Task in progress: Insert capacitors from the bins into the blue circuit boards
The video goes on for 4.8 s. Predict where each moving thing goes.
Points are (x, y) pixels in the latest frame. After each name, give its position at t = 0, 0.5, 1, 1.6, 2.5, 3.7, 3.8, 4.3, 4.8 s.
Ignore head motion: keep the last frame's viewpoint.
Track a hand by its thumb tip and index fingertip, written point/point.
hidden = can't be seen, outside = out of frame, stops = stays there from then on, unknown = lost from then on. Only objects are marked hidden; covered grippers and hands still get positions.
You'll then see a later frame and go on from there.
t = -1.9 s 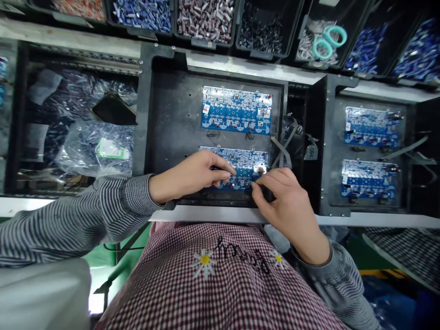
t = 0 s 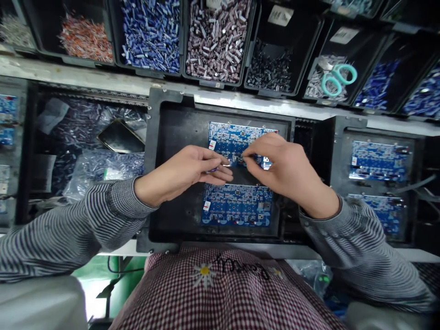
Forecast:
bunch of blue capacitors: (224, 165) (230, 164) (255, 159) (265, 157) hidden hidden hidden hidden hidden
bunch of brown capacitors: hidden hidden hidden (219, 12) (272, 139) (265, 128) (267, 132) (271, 142) (263, 192)
left hand: (225, 161)/(233, 165) (227, 166)/(232, 169) (197, 72)/(213, 71) (242, 8)/(229, 12) (270, 144)/(276, 149) (263, 134)/(267, 136) (270, 135)/(261, 142) (267, 147)/(274, 152) (265, 191)/(263, 196)
right hand: (247, 160)/(240, 164) (249, 160)/(242, 165) (259, 164)/(249, 163) (270, 158)/(264, 162) (282, 143)/(274, 144) (279, 131)/(273, 136) (278, 131)/(272, 136) (280, 149)/(270, 152) (268, 197)/(263, 199)

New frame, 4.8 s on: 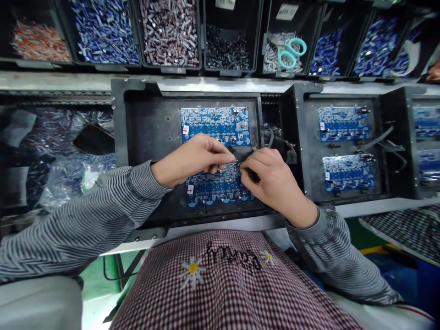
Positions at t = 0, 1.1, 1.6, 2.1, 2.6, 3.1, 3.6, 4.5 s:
bunch of brown capacitors: (239, 166) (252, 150) (247, 164) (245, 165) hidden hidden hidden hidden
bunch of small black capacitors: hidden hidden (236, 46) (245, 94) (255, 154) (244, 161) (248, 156) (245, 138)
left hand: (237, 161)/(237, 167) (226, 60)/(234, 55) (228, 59)/(226, 53) unknown
right hand: (244, 169)/(241, 173) (257, 154)/(249, 153) (250, 167)/(248, 170) (248, 168)/(247, 171) (257, 163)/(254, 160) (252, 167)/(248, 167) (253, 164)/(248, 166) (254, 150)/(246, 142)

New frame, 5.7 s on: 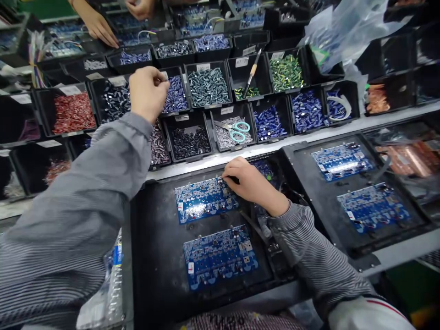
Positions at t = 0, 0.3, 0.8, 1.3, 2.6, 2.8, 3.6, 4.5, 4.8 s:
small blue capacitors: (167, 83) (214, 175) (215, 181) (213, 178) (218, 182) (223, 193) (240, 231) hidden hidden
bunch of dark capacitors: hidden hidden hidden hidden hidden (130, 102) (176, 157) (234, 248) (236, 261)
left hand: (175, 89)/(174, 89) (214, 169)/(214, 169) (216, 183)/(221, 185) (214, 180)/(210, 188) (183, 149)/(189, 153) (137, 109)/(132, 97) (185, 164)/(196, 169) (234, 250)/(240, 256) (240, 264)/(238, 263)
right hand: (226, 178)/(224, 185) (226, 176)/(222, 185) (221, 181)/(219, 185) (225, 176)/(220, 180) (224, 187)/(217, 187) (231, 197)/(225, 196) (247, 234)/(242, 234) (244, 251)/(239, 248) (252, 243)/(249, 241)

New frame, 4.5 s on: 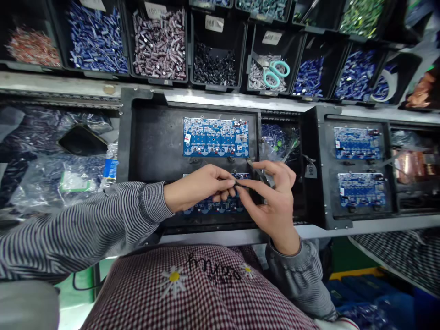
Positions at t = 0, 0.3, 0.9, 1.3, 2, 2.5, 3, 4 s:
bunch of dark capacitors: (236, 182) (236, 193) (226, 191) (196, 187) (181, 183) (188, 191) (183, 183) (179, 175)
left hand: (237, 184)/(240, 190) (241, 194)/(236, 196) (230, 191)/(235, 191) (198, 183)/(209, 182) (184, 181)/(187, 190) (187, 192)/(196, 193) (181, 188)/(190, 191) (180, 174)/(186, 180)
right hand: (245, 188)/(243, 182) (251, 185)/(250, 183) (248, 187)/(249, 183) (206, 208)/(198, 207) (191, 191)/(183, 184) (194, 207)/(187, 205) (186, 211)/(181, 212) (186, 146)/(179, 146)

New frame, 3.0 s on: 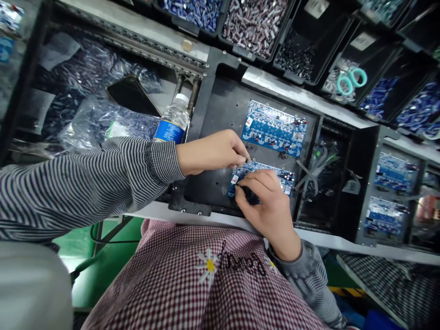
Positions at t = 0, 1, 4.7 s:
black tray with two blue circuit boards: (14, 64) (14, 64) outside
bunch of dark capacitors: (247, 160) (249, 152) hidden
left hand: (246, 165)/(250, 170) (253, 150)/(254, 158) (75, 144)/(75, 143)
right hand: (241, 189)/(235, 189) (257, 124)/(249, 122) (244, 176)/(244, 171)

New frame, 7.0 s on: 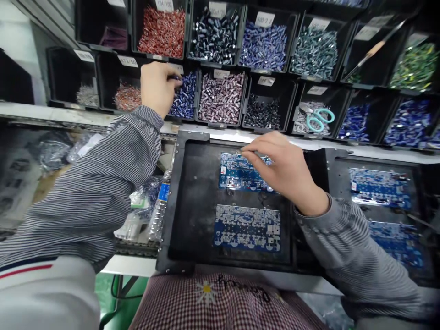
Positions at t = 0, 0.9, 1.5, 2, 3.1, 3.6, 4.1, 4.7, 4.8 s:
bunch of blue capacitors: (177, 82) (232, 198) (228, 199) (229, 198) (242, 197) (271, 179) (272, 183) (270, 181) hidden
bunch of brown capacitors: hidden hidden hidden hidden hidden hidden (224, 81) (270, 167) (266, 165)
left hand: (186, 84)/(184, 81) (230, 196)/(235, 201) (230, 200)/(232, 202) (231, 201)/(237, 198) (241, 199)/(246, 198) (235, 118)/(238, 105) (245, 78)/(238, 73) (270, 167)/(275, 168) (268, 166)/(271, 170)
right hand: (246, 155)/(240, 156) (238, 206)/(234, 204) (240, 184)/(231, 187) (241, 183)/(232, 186) (253, 185)/(253, 189) (276, 183)/(270, 183) (278, 185)/(270, 187) stops

